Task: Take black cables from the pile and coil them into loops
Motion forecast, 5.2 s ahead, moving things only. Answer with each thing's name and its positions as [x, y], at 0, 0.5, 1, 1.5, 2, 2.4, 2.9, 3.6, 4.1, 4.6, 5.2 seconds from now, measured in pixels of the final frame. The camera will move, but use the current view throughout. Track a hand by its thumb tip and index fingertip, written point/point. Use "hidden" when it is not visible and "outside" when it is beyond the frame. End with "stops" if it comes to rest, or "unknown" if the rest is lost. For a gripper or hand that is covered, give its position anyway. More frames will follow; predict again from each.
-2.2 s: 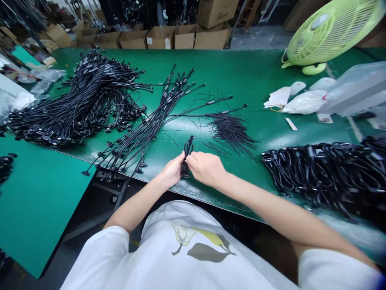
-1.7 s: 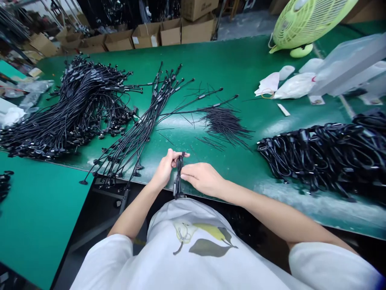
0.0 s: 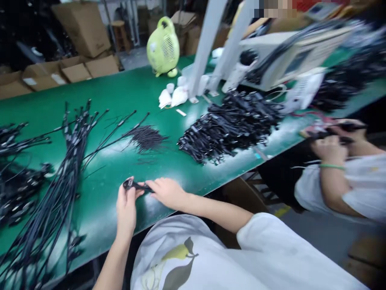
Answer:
black cable: hidden hidden hidden hidden hidden [58, 200] [34, 195] [75, 216] [52, 209] [114, 213] [103, 207]
small bunch of straight black cables: [66, 173] [66, 173] [66, 173] [62, 179] [77, 145] [82, 146] stops
left hand: [136, 184]/[134, 177] [96, 220]/[94, 210] outside [30, 278]/[28, 264] [18, 241]/[20, 229] [56, 249]/[59, 243] outside [87, 235]/[94, 216] [19, 245]/[34, 223] [98, 221]/[111, 215] [91, 211]/[102, 214]
right hand: [149, 198]/[148, 187] [229, 109]/[229, 110] [118, 220]/[103, 218] [65, 227]/[54, 220] [71, 173]/[67, 168] [62, 214]/[59, 213] [10, 112]/[38, 122] [91, 222]/[99, 218] [128, 207]/[135, 206] [109, 197]/[117, 196] [104, 198]/[114, 202]

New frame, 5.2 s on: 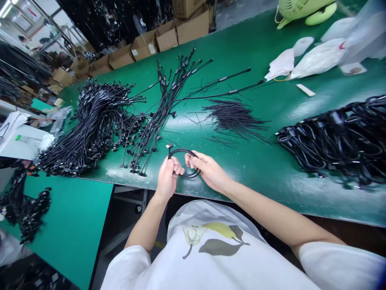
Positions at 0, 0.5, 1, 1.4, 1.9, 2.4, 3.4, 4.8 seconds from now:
black cable: [184, 162] [192, 168] [203, 182] [205, 178] [208, 178] [181, 157] [197, 187] [209, 196]
left hand: [175, 160]/[179, 167] [193, 176]/[200, 172] [203, 191]/[209, 194] [207, 181]/[211, 192] [208, 175]/[216, 185] [180, 156]/[186, 159] [195, 185]/[198, 194] [211, 194]/[209, 204]
right hand: [191, 154]/[192, 162] [184, 168]/[186, 161] [187, 166]/[189, 161] [201, 145]/[204, 152] [204, 141]/[207, 148] [184, 182]/[179, 159] [202, 184]/[207, 180] [216, 194]/[210, 184]

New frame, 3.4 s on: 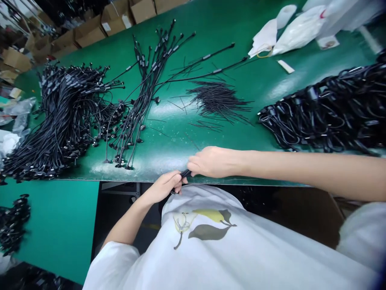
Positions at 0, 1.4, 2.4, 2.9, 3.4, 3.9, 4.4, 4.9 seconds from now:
black cable: [184, 175] [196, 182] [186, 153] [192, 152] [189, 159] [185, 158] [172, 152] [177, 161]
black twist tie: hidden hidden [219, 127] [200, 153] [192, 153] [184, 153] [177, 154] [177, 163]
left hand: [181, 173]/[185, 181] [197, 180]/[197, 189] [185, 158]/[186, 164] [193, 156]/[195, 152] [187, 160]/[193, 160] [185, 160]/[186, 163] [179, 155]/[184, 158] [174, 156]/[186, 154]
right hand: [189, 171]/[193, 167] [203, 179]/[196, 170] [221, 127]/[222, 127] [204, 154]/[201, 151] [191, 165]/[186, 163] [185, 159]/[191, 162] [181, 154]/[185, 159] [180, 163]/[185, 169]

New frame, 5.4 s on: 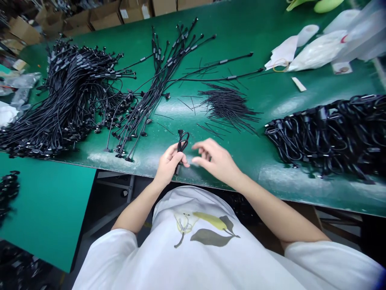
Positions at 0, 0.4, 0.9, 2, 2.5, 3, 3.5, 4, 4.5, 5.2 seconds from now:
black cable: [180, 149] [188, 156] [192, 160] [178, 158] [184, 163] [190, 162] [195, 160] [179, 151] [177, 150] [176, 150]
left hand: [184, 153]/[185, 145] [199, 163]/[195, 161] [194, 162]/[198, 166] [178, 147]/[183, 145] [181, 152]/[190, 154] unknown
right hand: [190, 159]/[190, 152] [191, 143]/[186, 136] [196, 143]/[187, 138] [192, 175]/[187, 169] [182, 162]/[184, 158] [186, 145]/[192, 147] [196, 136]/[195, 141] [187, 166]/[188, 152] [185, 164]/[180, 163] [180, 164]/[181, 165]

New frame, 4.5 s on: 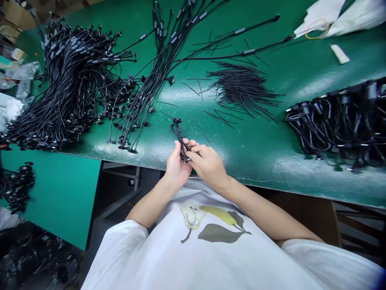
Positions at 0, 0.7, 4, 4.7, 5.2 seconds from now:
black cable: hidden hidden [97, 157] [122, 171] [138, 180]
left hand: [178, 140]/[188, 143] [179, 133]/[185, 138] [89, 151]/[94, 153] unknown

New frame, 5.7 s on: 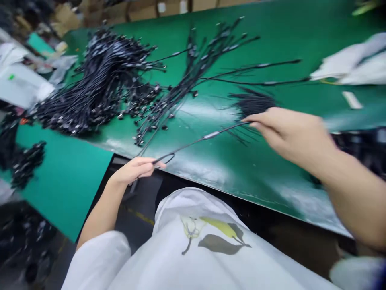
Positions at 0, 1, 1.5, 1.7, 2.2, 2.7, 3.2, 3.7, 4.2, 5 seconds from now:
black cable: [187, 146] [153, 155] [140, 158] [135, 152] [173, 158] [193, 148] [203, 157] [210, 166] [213, 172] [217, 172]

